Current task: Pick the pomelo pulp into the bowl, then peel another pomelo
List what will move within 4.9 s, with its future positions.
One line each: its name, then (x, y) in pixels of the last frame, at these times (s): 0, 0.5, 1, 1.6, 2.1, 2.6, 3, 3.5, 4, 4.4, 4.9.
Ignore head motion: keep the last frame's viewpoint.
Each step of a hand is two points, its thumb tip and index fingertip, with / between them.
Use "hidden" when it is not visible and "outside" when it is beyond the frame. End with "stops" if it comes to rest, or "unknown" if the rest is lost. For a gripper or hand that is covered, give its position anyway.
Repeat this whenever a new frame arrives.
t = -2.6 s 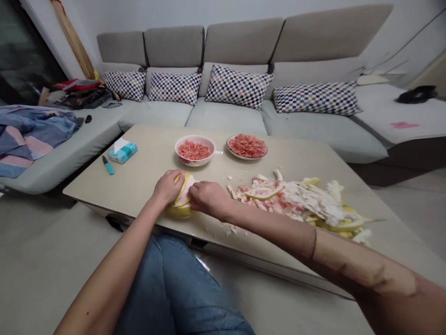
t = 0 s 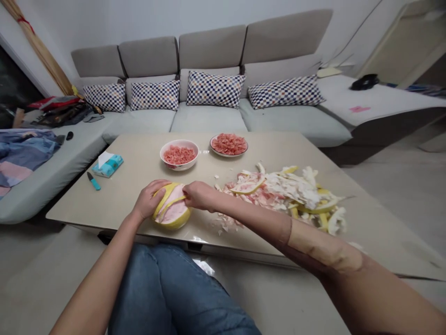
thin pomelo peel strip: (170, 204) (170, 203) (170, 204) (170, 212) (180, 214) (196, 182) (245, 169) (241, 173) stops
left hand: (165, 189)/(172, 185) (164, 186)/(167, 182) (178, 192)/(177, 182) (176, 193)/(176, 183) (174, 193)/(174, 183) (167, 193)/(168, 184) (170, 192)/(169, 183) (174, 183)/(171, 180) (177, 180)/(172, 183) (171, 180)/(169, 184) (172, 182)/(171, 183)
right hand: (186, 201)/(188, 200) (188, 200)/(191, 201) (192, 204)/(194, 206) (193, 202)/(192, 203) (193, 200)/(190, 200) (212, 185)/(211, 186) (263, 173)/(262, 167) (186, 210)/(181, 208) (183, 209)/(181, 209) (176, 209)/(174, 209) (177, 209)/(178, 206)

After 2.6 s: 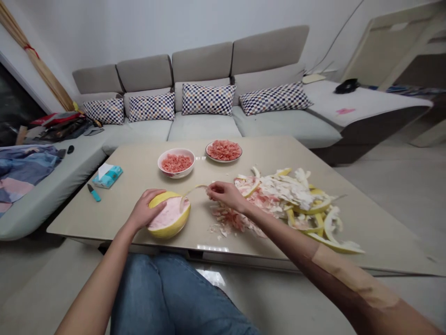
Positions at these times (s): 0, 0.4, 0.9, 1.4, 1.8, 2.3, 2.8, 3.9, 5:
thin pomelo peel strip: (194, 189) (240, 174) (237, 178) stops
left hand: (165, 202)/(165, 192) (168, 200)/(167, 191) (171, 191)/(169, 188) (174, 188)/(170, 191) (168, 188)/(167, 192) (170, 190)/(169, 191) (165, 189)/(167, 192) (167, 196)/(163, 192) (169, 198)/(164, 193)
right hand: (209, 192)/(208, 193) (256, 177)/(255, 172) (183, 217)/(179, 216) (181, 217)/(180, 216) (174, 216)/(173, 217) (175, 217)/(176, 213) (170, 219)/(167, 218) (167, 220)/(167, 220) (185, 216)/(183, 212)

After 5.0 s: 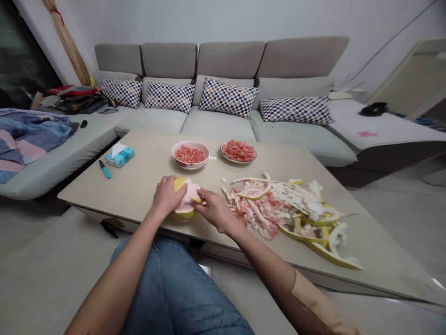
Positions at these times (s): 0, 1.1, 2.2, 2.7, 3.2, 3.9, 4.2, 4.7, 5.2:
yellow pomelo: (185, 198) (186, 199) (185, 205) (183, 208) (181, 212) (179, 212) (178, 211) (175, 212) (174, 207)
wide pomelo peel piece: (196, 202) (198, 204) (205, 213) (202, 218) (203, 220) (207, 207) (198, 200) (232, 179) hidden
left hand: (184, 184)/(179, 179) (183, 185)/(177, 178) (183, 202)/(176, 187) (179, 211)/(171, 193) (178, 219)/(168, 199) (175, 220)/(165, 201) (173, 217)/(163, 199) (165, 217)/(158, 200) (164, 205)/(159, 192)
right hand: (198, 204)/(196, 200) (203, 194)/(203, 198) (202, 208)/(197, 194) (201, 209)/(195, 198) (197, 204)/(192, 195) (195, 198)/(191, 192) (192, 195)/(187, 191) (204, 183)/(201, 185) (252, 181)/(239, 180)

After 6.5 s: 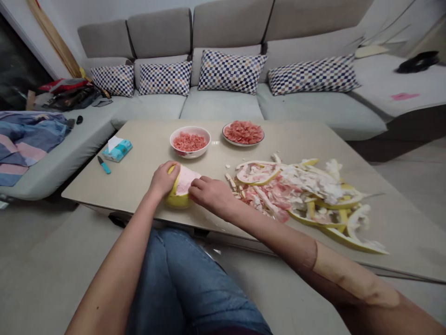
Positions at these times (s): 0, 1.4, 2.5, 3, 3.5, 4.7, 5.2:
yellow pomelo: (181, 187) (182, 189) (183, 195) (183, 197) (181, 199) (182, 205) (189, 206)
curved yellow pomelo peel strip: hidden (197, 192) (200, 208) (202, 205) (189, 202) hidden hidden
left hand: (178, 165)/(180, 165) (173, 168)/(175, 166) (175, 188)/(173, 176) (174, 194)/(171, 179) (173, 197)/(171, 182) (172, 205)/(172, 187) (183, 208)/(185, 189)
right hand: (192, 193)/(193, 192) (205, 189)/(199, 180) (203, 201)/(197, 189) (202, 195)/(195, 188) (200, 192)/(195, 187) (202, 191)/(200, 190) (206, 195)/(206, 194)

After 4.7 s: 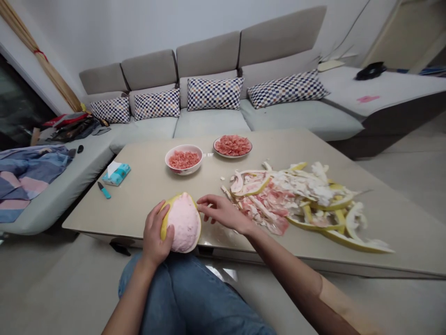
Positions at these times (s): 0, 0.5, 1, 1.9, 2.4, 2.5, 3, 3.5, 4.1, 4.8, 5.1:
yellow pomelo: (180, 223) (187, 224) (187, 226) (182, 226) (173, 211) (173, 208) (177, 204) stops
left hand: (171, 225)/(169, 207) (181, 227)/(181, 207) (179, 229)/(181, 210) (172, 230)/(173, 211) (158, 202)/(159, 194) (161, 195)/(163, 190) (168, 184)/(171, 186) (169, 185)/(173, 185) (170, 186)/(173, 185) (165, 188)/(169, 186) (162, 191)/(167, 188)
right hand: (198, 207)/(197, 206) (203, 211)/(204, 210) (206, 211)/(208, 215) (204, 189)/(214, 196) (221, 193)/(217, 189) (209, 200)/(204, 197) (187, 206)/(186, 203) (186, 207)/(182, 206) (193, 206)/(188, 201) (195, 205)/(188, 198) (194, 201)/(186, 194)

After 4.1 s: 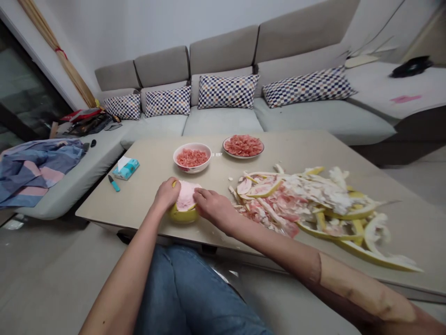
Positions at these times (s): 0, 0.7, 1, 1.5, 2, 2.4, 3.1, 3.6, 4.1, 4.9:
yellow pomelo: (185, 202) (184, 203) (183, 203) (182, 205) (183, 208) (184, 212) (184, 217) (178, 212) (176, 202) (179, 200)
curved yellow pomelo peel strip: hidden (194, 202) (194, 203) (197, 203) (203, 209) (203, 218) (217, 172) (261, 189) (261, 189) hidden
left hand: (177, 183)/(181, 182) (173, 185)/(176, 183) (170, 187)/(174, 184) (168, 192)/(171, 186) (171, 202)/(172, 191) (170, 205)/(172, 193) (169, 213)/(172, 198) (161, 209)/(163, 196) (164, 187)/(169, 185) (176, 181)/(178, 188)
right hand: (199, 204)/(194, 199) (201, 203)/(195, 196) (200, 199)/(193, 192) (200, 199)/(191, 193) (197, 197)/(191, 194) (198, 200)/(190, 196) (203, 186)/(201, 187) (216, 190)/(211, 190) (188, 201)/(184, 200) (190, 196)/(194, 201)

